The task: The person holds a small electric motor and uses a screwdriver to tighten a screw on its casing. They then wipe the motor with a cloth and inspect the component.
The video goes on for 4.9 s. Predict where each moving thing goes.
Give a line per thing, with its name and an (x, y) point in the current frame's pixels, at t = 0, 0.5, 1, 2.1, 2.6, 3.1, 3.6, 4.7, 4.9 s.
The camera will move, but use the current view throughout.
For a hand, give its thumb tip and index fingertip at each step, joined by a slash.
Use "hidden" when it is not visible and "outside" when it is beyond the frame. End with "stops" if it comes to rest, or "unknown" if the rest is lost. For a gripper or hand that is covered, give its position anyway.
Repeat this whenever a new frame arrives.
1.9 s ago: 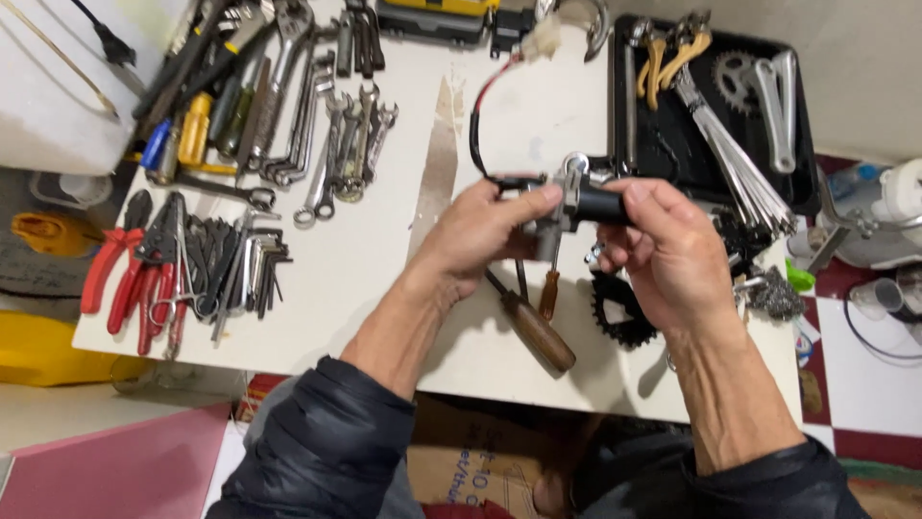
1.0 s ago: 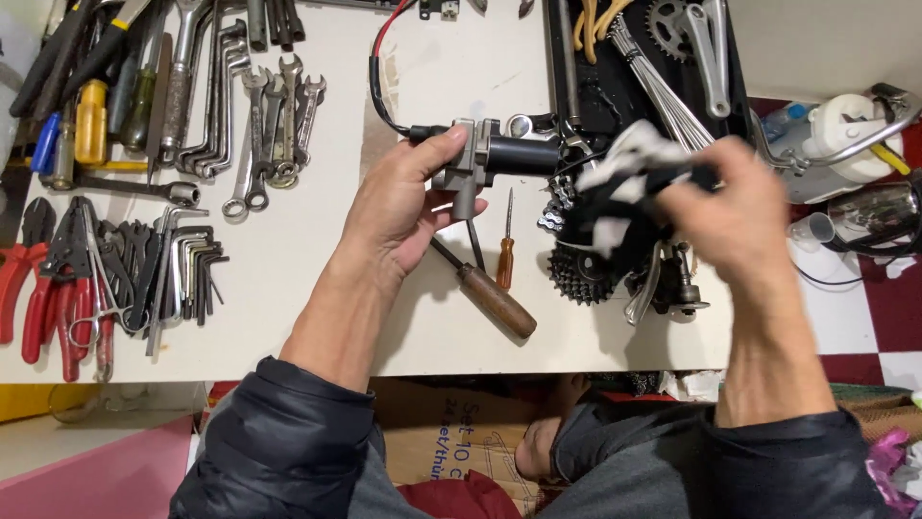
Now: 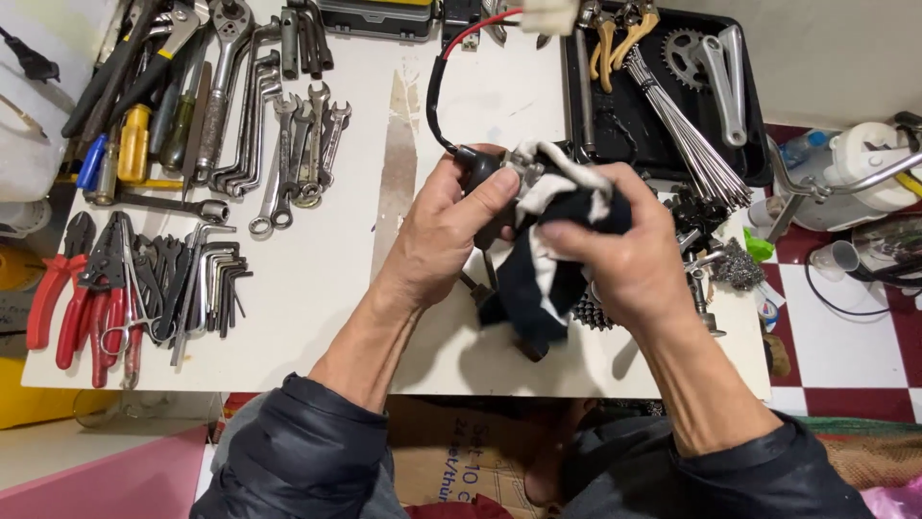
small black and silver motor with wire and plug: (501, 187) (515, 186) (519, 196) (518, 188) (517, 188) (523, 195) (526, 189) (515, 175) (520, 177)
black and white striped cloth: (550, 242) (560, 257) (568, 248) (565, 230) (566, 248) (568, 258) (560, 259) (549, 257) (552, 257)
left hand: (510, 175)/(509, 162) (523, 191)/(524, 166) (525, 191)/(529, 172) (534, 195)/(529, 169) (528, 195)/(531, 170) (533, 199)/(537, 171) (536, 192)/(543, 155) (521, 194)/(506, 144) (499, 172)/(507, 139)
right hand: (549, 238)/(568, 193) (568, 204)/(573, 185) (572, 219)/(582, 185) (576, 201)/(570, 188) (581, 228)/(589, 202) (578, 231)/(595, 208) (578, 230)/(574, 188) (533, 227)/(560, 214) (577, 195)/(583, 154)

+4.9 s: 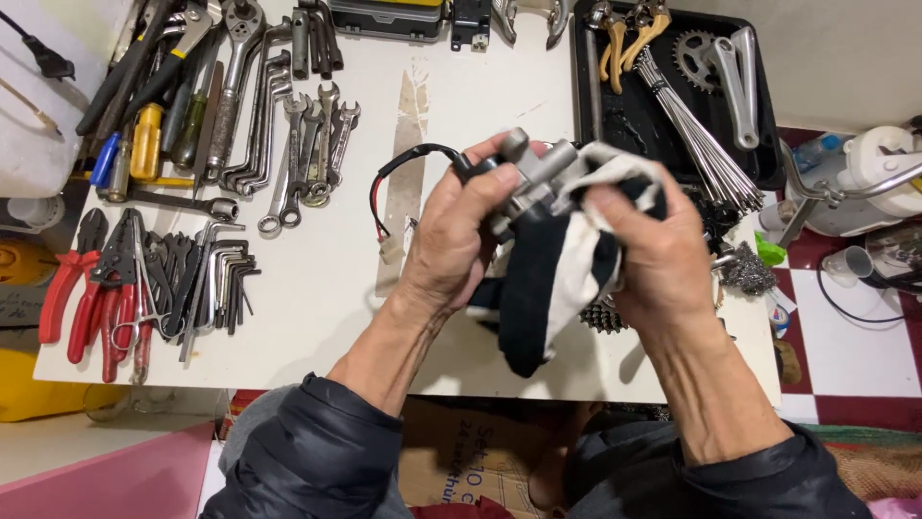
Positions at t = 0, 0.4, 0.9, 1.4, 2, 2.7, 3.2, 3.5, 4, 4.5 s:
small black and silver motor with wire and plug: (530, 179) (517, 192) (534, 185) (545, 173) (561, 196) (534, 176) (484, 186) (486, 190) (510, 183) (525, 183)
black and white striped cloth: (562, 259) (552, 220) (565, 235) (606, 221) (601, 234) (599, 230) (556, 254) (538, 266) (513, 290) (513, 290)
left hand: (509, 174)/(518, 141) (533, 194)/(542, 160) (542, 196)/(529, 117) (537, 200)/(526, 121) (563, 234)/(561, 162) (509, 182)/(519, 130) (453, 135)/(519, 129) (456, 138)/(522, 133) (482, 146)/(512, 127) (503, 156)/(511, 128)
right hand: (588, 197)/(594, 156) (554, 217)/(559, 156) (575, 210)/(591, 170) (663, 165)/(650, 119) (620, 175)/(620, 172) (640, 168)/(632, 171) (559, 216)/(570, 190) (521, 263)/(549, 187) (537, 238)/(530, 222) (515, 261)/(515, 230)

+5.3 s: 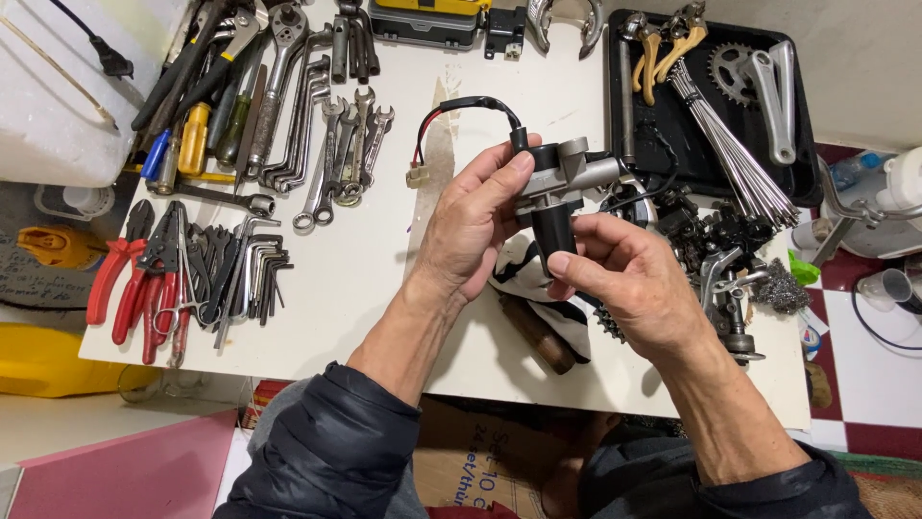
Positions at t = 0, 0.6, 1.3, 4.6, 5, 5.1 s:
small black and silver motor with wire and plug: (553, 190) (554, 191) (557, 189) (527, 177) stops
left hand: (528, 158)/(540, 138) (528, 160)/(538, 144) (539, 157)/(539, 147) (479, 142)/(507, 156) stops

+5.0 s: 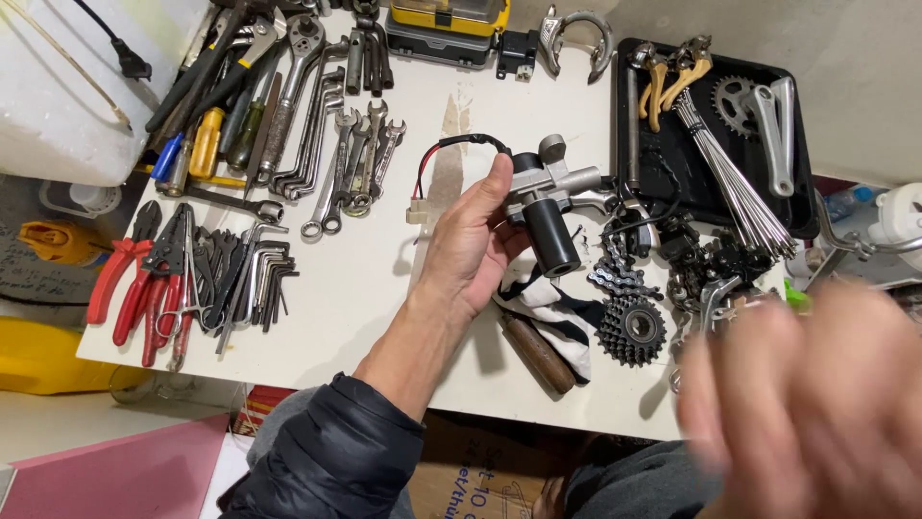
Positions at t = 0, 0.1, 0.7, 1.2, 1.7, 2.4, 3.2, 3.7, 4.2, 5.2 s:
small black and silver motor with wire and plug: (542, 195) (543, 194) (555, 197) (563, 188) (677, 103) (714, 62) (604, 144) (477, 193) (480, 208) (508, 257)
black cable with connector: (677, 190) (677, 190) (677, 190) (677, 190) (677, 190) (677, 190) (677, 190) (677, 190) (680, 208) (625, 358)
left hand: (502, 161)/(526, 174) (504, 161)/(529, 172) (527, 172)/(533, 156) (535, 174)/(530, 154) (546, 190)/(549, 190) (551, 196)/(558, 197) (561, 171)/(545, 168) (459, 156)/(472, 158) (453, 143)/(491, 180) (516, 204)/(544, 215)
right hand: (904, 393)/(828, 408) (723, 258)/(714, 287) (552, 256)/(572, 225) (559, 240)/(563, 224) (675, 148)/(665, 152) (705, 87)/(722, 85) (613, 197)/(623, 178) (516, 237)/(517, 218) (672, 164)/(682, 148) (617, 233)/(611, 213)

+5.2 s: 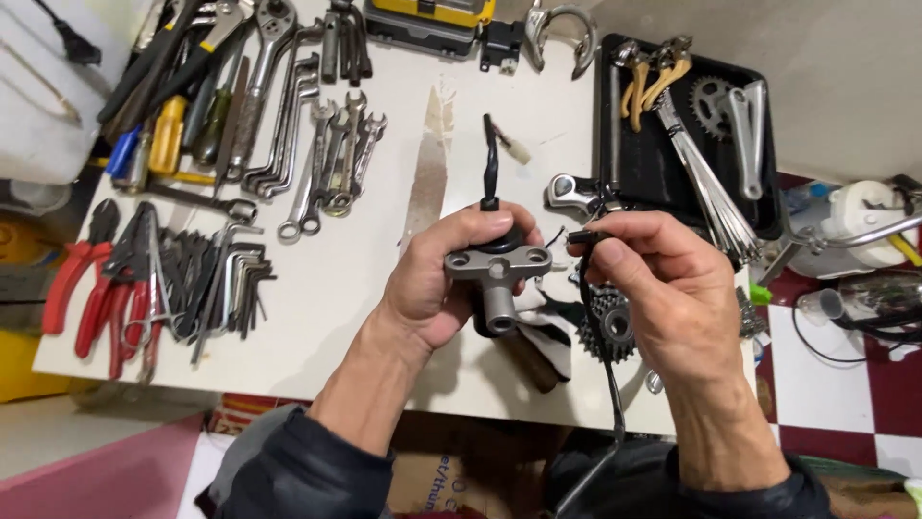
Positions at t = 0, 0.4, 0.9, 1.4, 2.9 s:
small black and silver motor with wire and plug: (496, 271) (473, 285) (476, 256) (478, 242) (514, 226)
black cable with connector: (608, 372) (591, 408) (573, 392) (573, 392) (544, 386)
left hand: (505, 220)/(531, 228) (480, 228)/(511, 239) (383, 176)/(485, 195) (382, 172)/(482, 193) (474, 177)/(494, 178)
right hand: (603, 248)/(596, 227) (581, 282)/(572, 260) (567, 257)/(560, 240) (563, 257)/(556, 245) (499, 277)/(524, 244)

